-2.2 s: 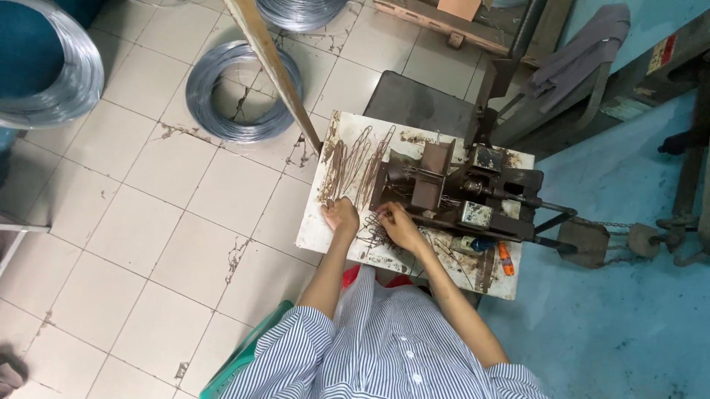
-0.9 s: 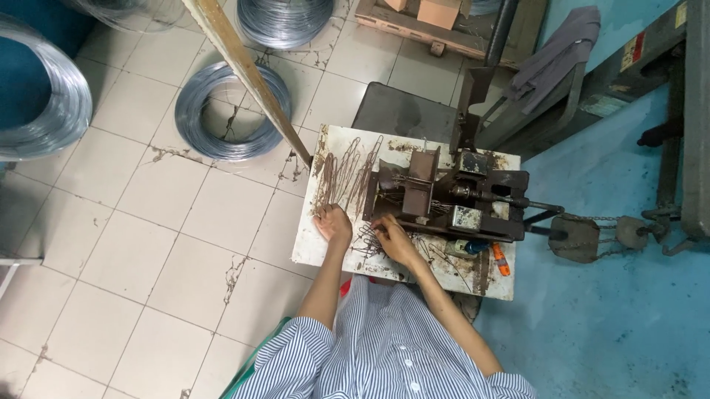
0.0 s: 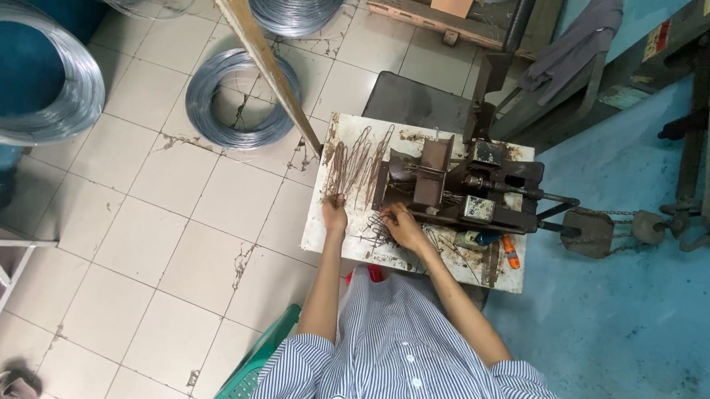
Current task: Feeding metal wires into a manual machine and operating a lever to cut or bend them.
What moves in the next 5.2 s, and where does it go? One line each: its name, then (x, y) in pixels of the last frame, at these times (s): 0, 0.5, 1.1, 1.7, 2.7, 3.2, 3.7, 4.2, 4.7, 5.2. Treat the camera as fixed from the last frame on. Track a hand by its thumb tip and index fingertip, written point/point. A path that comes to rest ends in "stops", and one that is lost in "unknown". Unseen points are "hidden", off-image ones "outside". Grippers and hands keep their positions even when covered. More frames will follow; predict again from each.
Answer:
bent metal wire: hidden hidden (359, 162) (376, 167) (436, 171) (460, 179) (453, 175) (445, 172) (447, 175) (437, 185)
left hand: (341, 195)/(342, 195) (347, 196)/(352, 193) (351, 165)/(358, 169) (370, 179)/(377, 178) (392, 171)/(390, 168) (422, 177)/(421, 161) (423, 180)/(424, 164) (424, 193)/(440, 173) (420, 202)/(440, 175) (440, 200)/(442, 177)
right hand: (384, 220)/(380, 217) (371, 192)/(384, 163) (378, 201)/(391, 177) (372, 178)/(373, 166) (469, 183)/(469, 180) (494, 189)/(495, 187) (483, 179)/(482, 178) (462, 182)/(462, 178) (480, 200)/(478, 195) (424, 229)/(429, 223)

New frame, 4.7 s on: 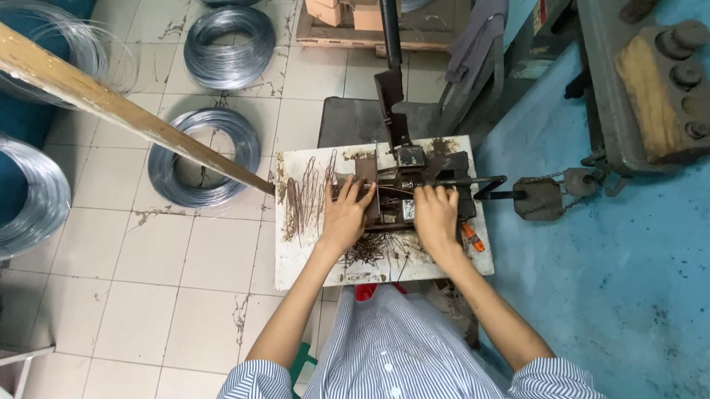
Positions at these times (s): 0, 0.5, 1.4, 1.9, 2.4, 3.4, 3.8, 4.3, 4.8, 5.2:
black-handled machine lever: (393, 73) (393, 73) (393, 73) (393, 73) (393, 73) (393, 73) (396, 70) (404, 97) (391, 72) (403, 94)
left hand: (363, 218)/(374, 189) (378, 212)/(376, 190) (385, 221)/(386, 187) (388, 216)/(379, 175) (388, 214)/(376, 178) (385, 180)/(372, 173) (396, 101)/(366, 75) (430, 105)/(387, 69) (400, 78)/(382, 72) (437, 102)/(384, 74)
right hand: (418, 201)/(416, 197) (377, 242)/(381, 234) (492, 171)/(507, 171) (487, 173)/(487, 176) (479, 171)/(473, 192) (479, 170)/(476, 193) (453, 170)/(464, 151) (432, 185)/(445, 160) (436, 179)/(459, 160) (436, 177)/(449, 158)

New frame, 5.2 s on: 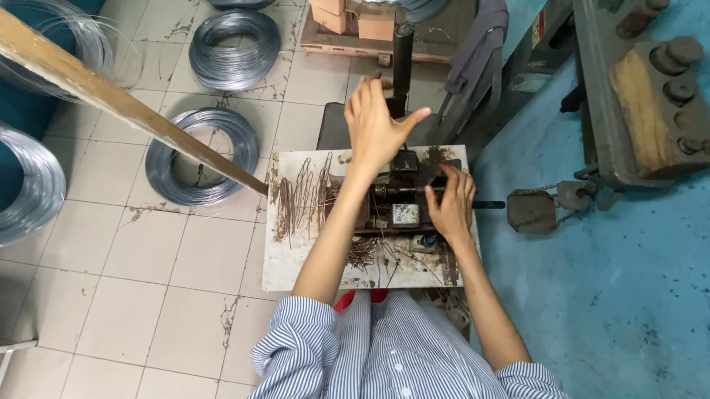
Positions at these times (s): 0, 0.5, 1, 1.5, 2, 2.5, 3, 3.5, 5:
black-handled machine lever: (397, 100) (414, 138) (410, 212) (412, 214) (409, 211) (411, 207) stops
black crank handle: (474, 202) (474, 202) (472, 197) (477, 196) (480, 200) (473, 220) (497, 198) (474, 156) (487, 149)
left hand: (430, 109)/(380, 79) (457, 114)/(440, 119) (444, 285)/(435, 281) (472, 280)/(444, 279) (464, 253)/(460, 248) (455, 242)/(452, 233) (461, 248)/(455, 236) (458, 244)/(454, 236) (443, 250)/(454, 234)
right hand: (428, 186)/(443, 168) (432, 187)/(444, 170) (458, 183)/(459, 176) (472, 182)/(470, 178) (472, 210)/(476, 195) (485, 245)/(484, 245) (543, 191)/(547, 200) (482, 138)/(492, 110) (497, 122)/(521, 97)

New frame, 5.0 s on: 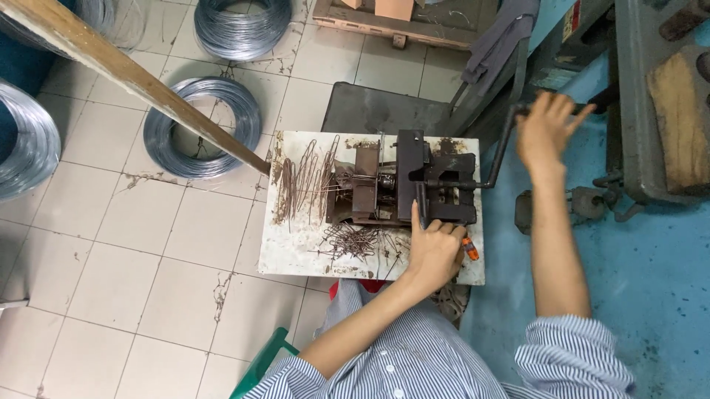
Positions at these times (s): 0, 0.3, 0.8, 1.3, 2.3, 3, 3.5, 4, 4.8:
black crank handle: (503, 146) (483, 171) (484, 202) (510, 216) (482, 168) (495, 193) (499, 193) (497, 192) (488, 217)
left hand: (448, 250)/(461, 234) (457, 243)/(457, 230) (461, 237)/(458, 232) (439, 249)/(460, 234) (456, 244)/(458, 232) (458, 244)/(459, 235) (462, 244)/(463, 236) stops
right hand: (517, 118)/(546, 93) (483, 147)/(487, 149) (476, 235)/(481, 220) (537, 234)/(546, 232) (490, 155)/(487, 135) (477, 202)/(478, 183) (479, 201)/(480, 182) (478, 201)/(480, 181) (487, 249)/(490, 239)

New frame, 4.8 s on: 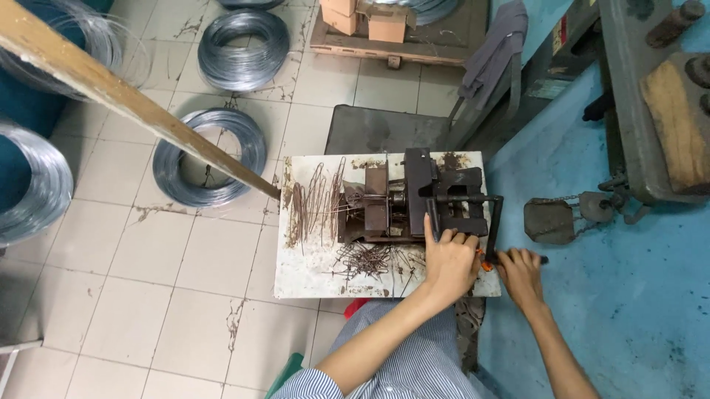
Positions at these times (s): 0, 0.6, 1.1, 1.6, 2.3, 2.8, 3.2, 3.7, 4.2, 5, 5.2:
black-handled machine lever: (429, 208) (430, 209) (429, 208) (430, 211) (432, 211) (432, 212) (432, 211) (433, 212) (435, 210) (436, 211) (434, 223)
black crank handle: (494, 228) (521, 179) (496, 162) (491, 214) (523, 225) (515, 166) (498, 168) (495, 208) (497, 222) (496, 215) (496, 210)
left hand: (475, 257)/(472, 245) (459, 279)/(478, 245) (465, 260)/(473, 247) (465, 258)/(470, 249) (460, 268)/(474, 250) (462, 274)/(476, 250) (457, 266)/(476, 248) (456, 265)/(473, 248) (458, 258)/(474, 247) (471, 245)/(474, 235) (416, 199)/(402, 181)
right hand: (496, 260)/(499, 250) (562, 166)/(577, 151) (502, 148)/(515, 117) (483, 247)/(490, 225) (568, 245)/(573, 246) (541, 139)/(560, 115) (515, 152)/(515, 123) (495, 230)/(488, 218) (501, 255)/(496, 244) (501, 242)/(512, 222) (467, 260)/(472, 240)

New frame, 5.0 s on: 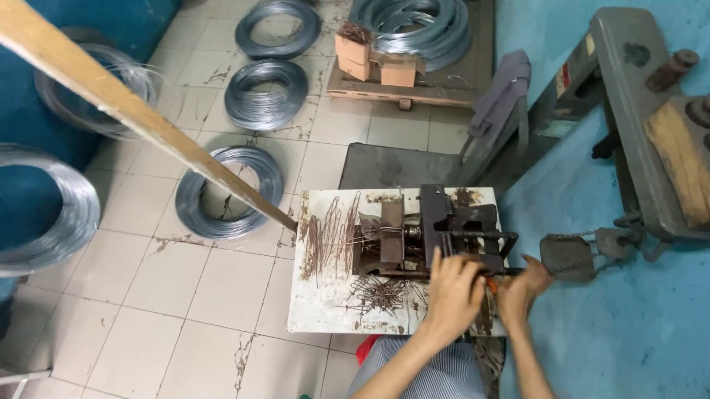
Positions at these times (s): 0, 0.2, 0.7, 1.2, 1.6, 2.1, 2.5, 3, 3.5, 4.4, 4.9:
black-handled machine lever: (446, 244) (444, 255) (450, 226) (424, 126) stops
black crank handle: (507, 249) (506, 244) (506, 244) (506, 244) (506, 244) (515, 245) (532, 240) (516, 242) stops
bent metal wire: (390, 229) hidden hidden hidden hidden hidden (399, 231) (393, 232) (392, 231) (398, 224) (413, 218)
left hand: (482, 278)/(484, 268) (426, 232)/(412, 214) (408, 233)/(399, 218) (406, 233)/(398, 219) (408, 233)/(398, 220) (413, 238)/(396, 219) (390, 234)/(390, 218) (379, 247)/(379, 234) (377, 250)/(376, 234) (382, 228)/(380, 228) (411, 232)/(408, 230)
right hand: (514, 278)/(525, 258) (479, 295)/(484, 275) (440, 223)/(451, 219) (419, 106)/(433, 98) (447, 147)/(453, 140) (507, 220)/(500, 233) (533, 226)/(532, 227) (410, 237)/(412, 232) (406, 233)/(407, 232) (428, 217)/(423, 215) (430, 218)/(426, 217)

